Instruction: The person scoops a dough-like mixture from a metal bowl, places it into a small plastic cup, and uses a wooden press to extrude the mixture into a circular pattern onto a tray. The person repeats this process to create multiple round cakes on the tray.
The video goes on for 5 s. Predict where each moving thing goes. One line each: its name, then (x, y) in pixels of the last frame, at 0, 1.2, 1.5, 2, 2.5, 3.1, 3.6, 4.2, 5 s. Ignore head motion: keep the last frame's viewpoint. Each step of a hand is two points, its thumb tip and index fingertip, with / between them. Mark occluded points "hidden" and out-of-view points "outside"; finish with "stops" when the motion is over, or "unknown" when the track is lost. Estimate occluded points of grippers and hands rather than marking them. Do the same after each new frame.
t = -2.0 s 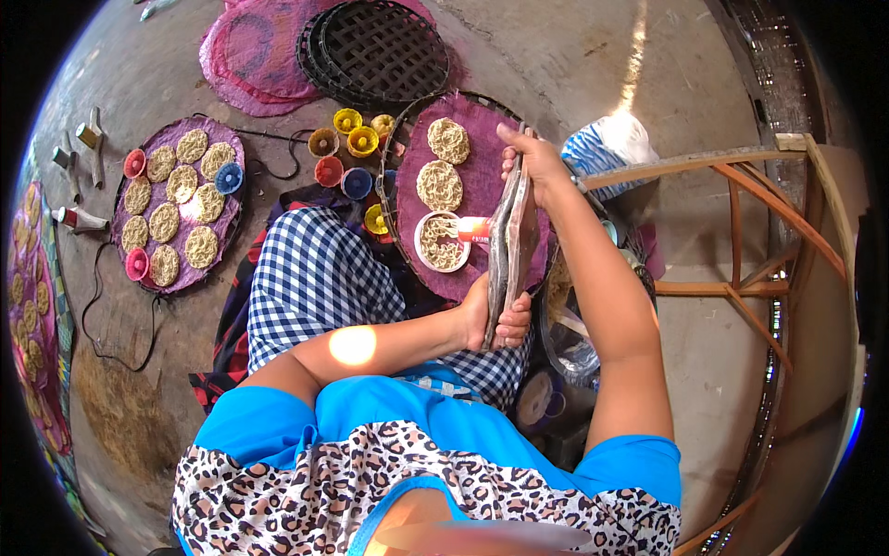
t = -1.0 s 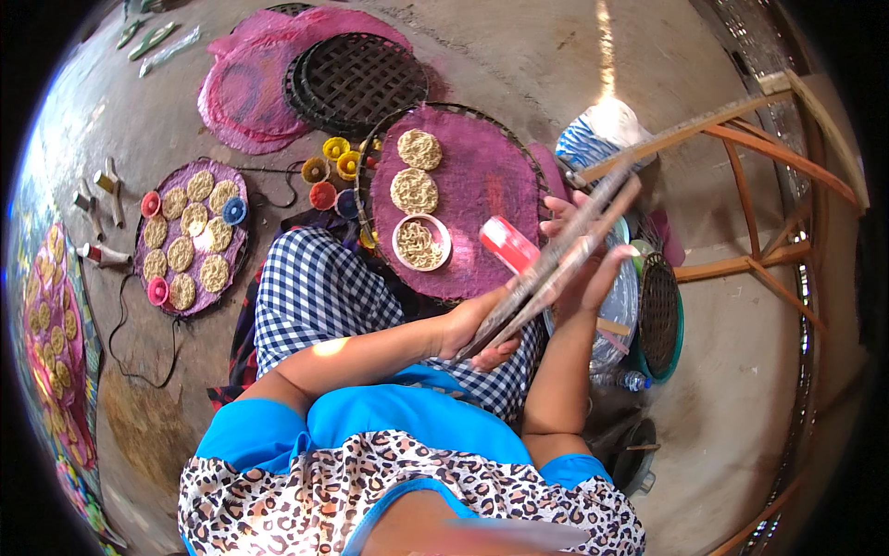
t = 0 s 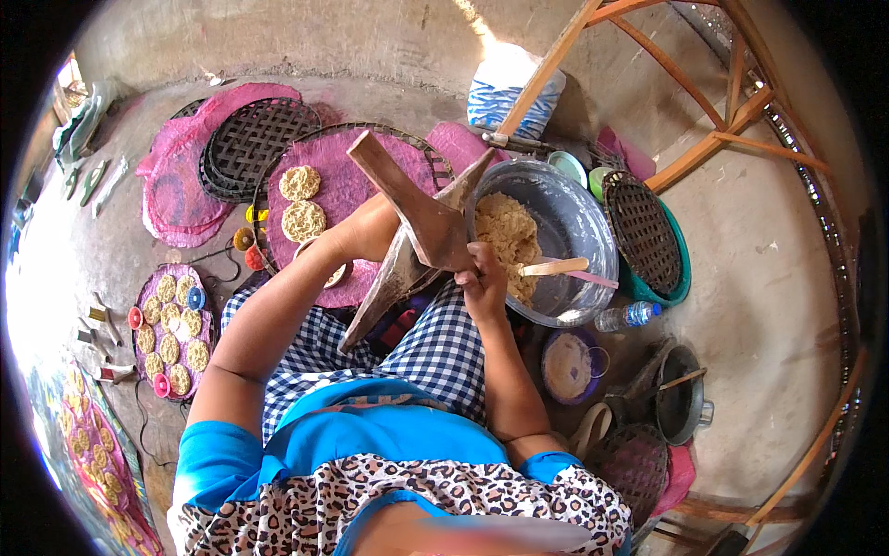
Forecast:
wooden press barrel with red nozzle: (403, 264) (347, 140) (349, 143) (349, 144) (341, 146) (273, 141) (139, 246) (245, 262) (326, 285)
wooden press plunger: (433, 229) (405, 225) (406, 228) (405, 234) (407, 231) (373, 210) (217, 298) (269, 332) (265, 323)
small dough scrap: hidden (423, 229) (437, 230) (433, 239) (453, 223) (450, 216) (395, 241) (400, 224) (326, 290)
left hand: (418, 247)/(427, 219) (393, 141)/(402, 136) (396, 140)/(387, 134) (393, 143)/(388, 135) (383, 144)/(378, 135) (327, 125)/(322, 113) (180, 255)/(163, 223) (276, 262)/(273, 234) (346, 292)/(334, 248)
right hand: (449, 269)/(458, 248) (434, 240)/(403, 286) (444, 244)/(456, 212) (418, 266)/(432, 221) (426, 263)/(431, 243) (444, 224)/(447, 214) (396, 247)/(402, 232) (401, 221)/(400, 213) (327, 300)/(328, 275)

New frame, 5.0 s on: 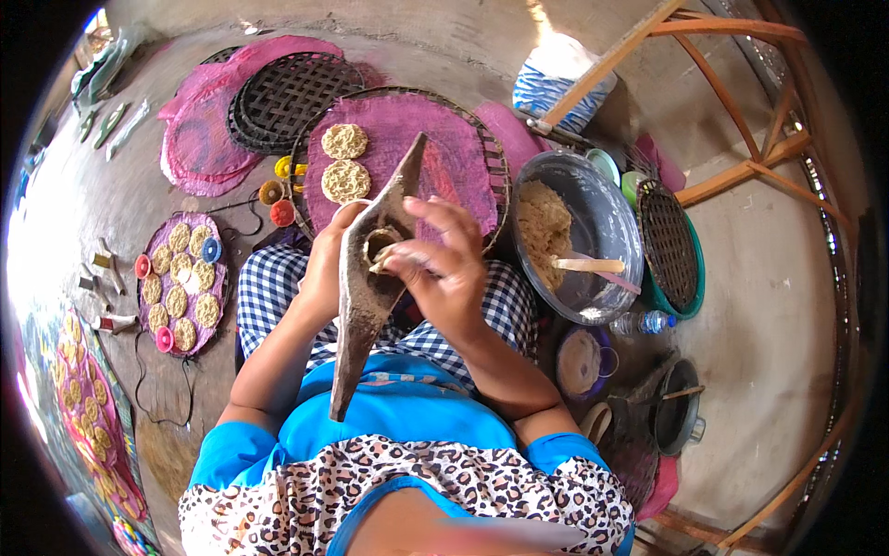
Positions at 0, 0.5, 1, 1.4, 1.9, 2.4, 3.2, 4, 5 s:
wooden press barrel with red nozzle: (375, 253) (263, 213) (153, 200) (151, 211) (148, 218) (152, 222) (163, 219) (158, 223) (207, 217)
wooden press plunger: (300, 287) (298, 281) (224, 256) (224, 257) (222, 258) (225, 261) (230, 256) (229, 261) (256, 262)
wooden-handled spatula: (588, 264) (590, 266) (616, 261) (594, 231) (587, 214) (584, 211) (575, 245) (580, 267) (595, 288)
small dough scrap: (382, 260) (251, 217) hidden hidden hidden hidden hidden hidden hidden
left hand: (397, 263)/(388, 214) (296, 233)/(284, 191) (183, 208)/(183, 170) (185, 216)/(177, 187) (188, 222)/(177, 195) (190, 226)/(177, 198) (194, 226)/(180, 197) (190, 228)/(175, 197) (233, 223)/(220, 191)
right hand: (381, 271)/(385, 244) (567, 245)/(570, 245) (620, 258)/(617, 262) (595, 228)/(591, 229) (573, 208)/(573, 210) (564, 205)/(565, 205) (555, 243)/(557, 241) (568, 263)/(563, 254) (523, 246)/(538, 234)

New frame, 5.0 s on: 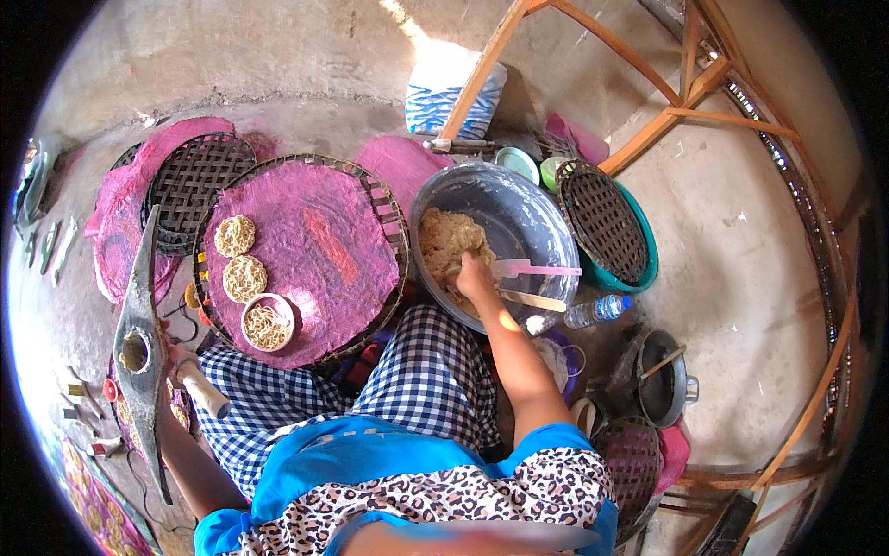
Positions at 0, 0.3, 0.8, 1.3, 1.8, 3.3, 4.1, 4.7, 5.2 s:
wooden press barrel with red nozzle: (138, 350) (158, 342) (244, 332) (278, 346) (267, 346) (282, 345) stops
wooden press plunger: (192, 378) (205, 381) (218, 386) (236, 393) (233, 396) (241, 395) stops
lump of dough: (461, 261) (463, 271) (478, 258) (278, 326) (266, 317) (283, 335) (285, 342) (294, 350) (302, 348)
left hand: (159, 350)/(141, 321) (176, 336)/(166, 317) (264, 330)/(254, 295) (285, 345)/(273, 319) (275, 342)/(258, 316) (287, 346)/(272, 324) (282, 347)/(269, 319) (287, 354)/(274, 325) (287, 352)/(275, 323)
right hand: (449, 276)/(462, 258) (454, 274)/(459, 262) (492, 253)/(479, 239) (268, 344)/(267, 310) (272, 416)/(258, 309) (280, 432)/(269, 333) (278, 415)/(280, 320) (268, 426)/(263, 341) (283, 379)/(295, 321)

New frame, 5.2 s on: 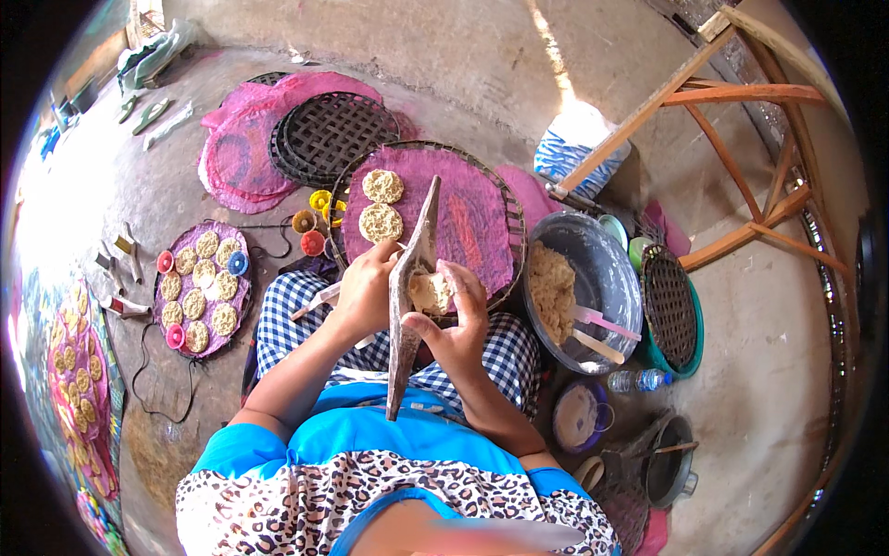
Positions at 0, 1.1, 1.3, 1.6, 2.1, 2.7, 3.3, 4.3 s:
wooden press barrel with red nozzle: (408, 289) (380, 265) (352, 245) (390, 231) (413, 272) (415, 278) (477, 261) (426, 247)
wooden press plunger: (343, 317) (362, 312) (366, 311) (427, 336) (483, 285) (458, 294) (529, 291) (462, 235)
lump of dough: (432, 293) (388, 261) (354, 240) (389, 223) (416, 276) hidden hidden hidden
left hand: (410, 294)/(412, 266) (397, 271)/(398, 234) (367, 249)/(383, 216) (417, 267)/(441, 247) (408, 283)/(414, 253) (405, 287)/(410, 268) (430, 282)/(508, 336) (424, 268)/(466, 304)
right hand: (410, 310)/(442, 268) (559, 272)/(558, 269) (457, 296)/(458, 285) (445, 295)/(413, 294) (505, 236)/(489, 234) (458, 278)/(512, 231) (579, 162)/(523, 135) (440, 136)/(445, 174)

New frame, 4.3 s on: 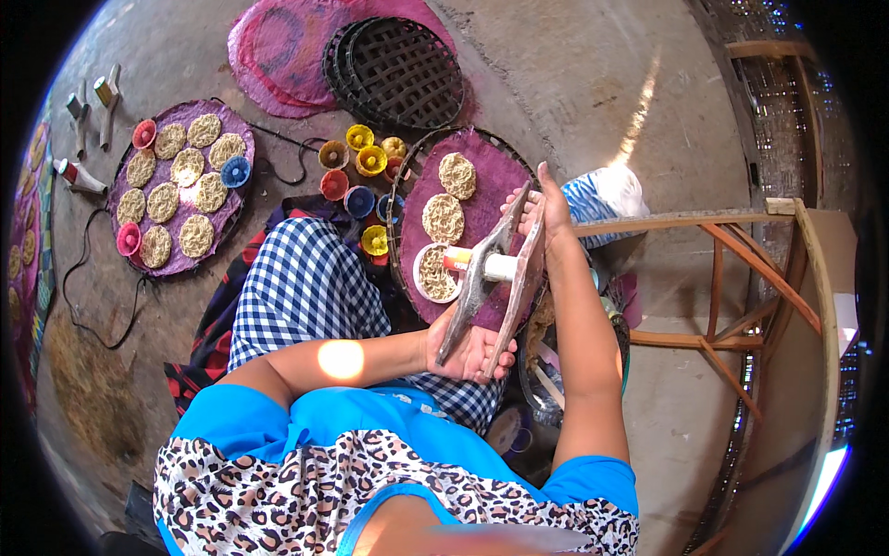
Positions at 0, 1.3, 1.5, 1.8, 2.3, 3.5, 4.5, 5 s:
wooden press barrel with red nozzle: (481, 264) (483, 264) (478, 248) (511, 269) (539, 304) (562, 336) (512, 309) (504, 293)
wooden press plunger: (522, 272) (522, 255) (518, 243) (551, 285) (576, 330) (587, 374) (542, 314) (531, 297)
pink plastic ring mold: (439, 272) (439, 272) (439, 272) (439, 272) (439, 271) (481, 291) (477, 297) (477, 297)
left hand: (475, 289)/(512, 348) (488, 301)/(498, 352) (483, 283)/(511, 339) (505, 307)/(533, 369) (517, 320)/(537, 401) (531, 343)/(536, 422) (524, 341)/(532, 369) (511, 321)/(517, 357)
right hand: (543, 163)/(516, 192) (485, 282)/(481, 251) (473, 295)/(481, 257) (464, 300)/(478, 259) (451, 293)/(474, 248) (464, 312)/(505, 275) (536, 229)/(539, 235) (525, 208)/(529, 219)

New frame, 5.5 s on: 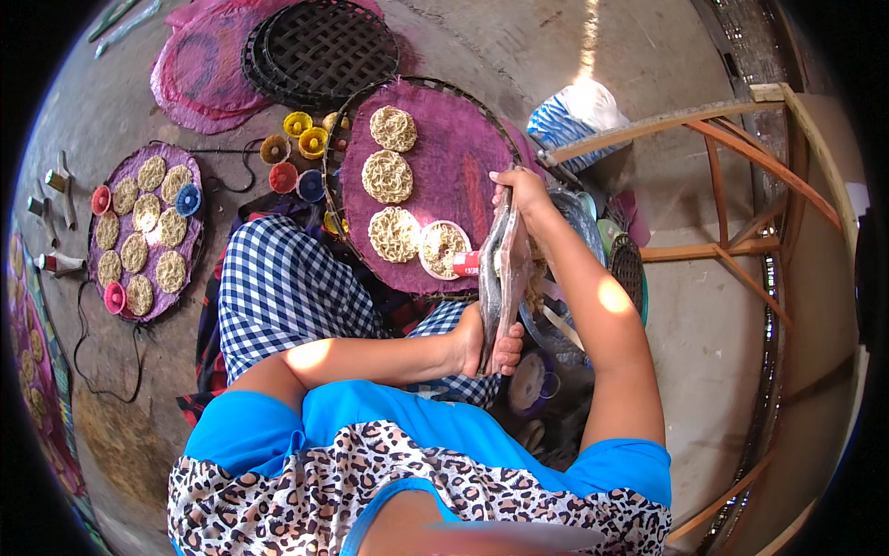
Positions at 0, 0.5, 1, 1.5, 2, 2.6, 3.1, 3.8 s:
wooden press barrel with red nozzle: (490, 264) (496, 253) (425, 209) (223, 163) (235, 157) stops
wooden press plunger: (514, 264) (517, 257) (448, 194) (239, 154) (249, 148) stops
left hand: (504, 302)/(508, 331) (497, 295)/(501, 329) (451, 252)/(432, 282) (262, 187)/(262, 216) (267, 191)/(268, 215) stops
right hand: (491, 171)/(501, 182) (506, 150)/(516, 158) (476, 226)/(462, 211) (430, 294)/(454, 248) (448, 280)/(474, 246) (445, 291)/(465, 253) (427, 279)/(483, 224) (431, 279)/(495, 220)

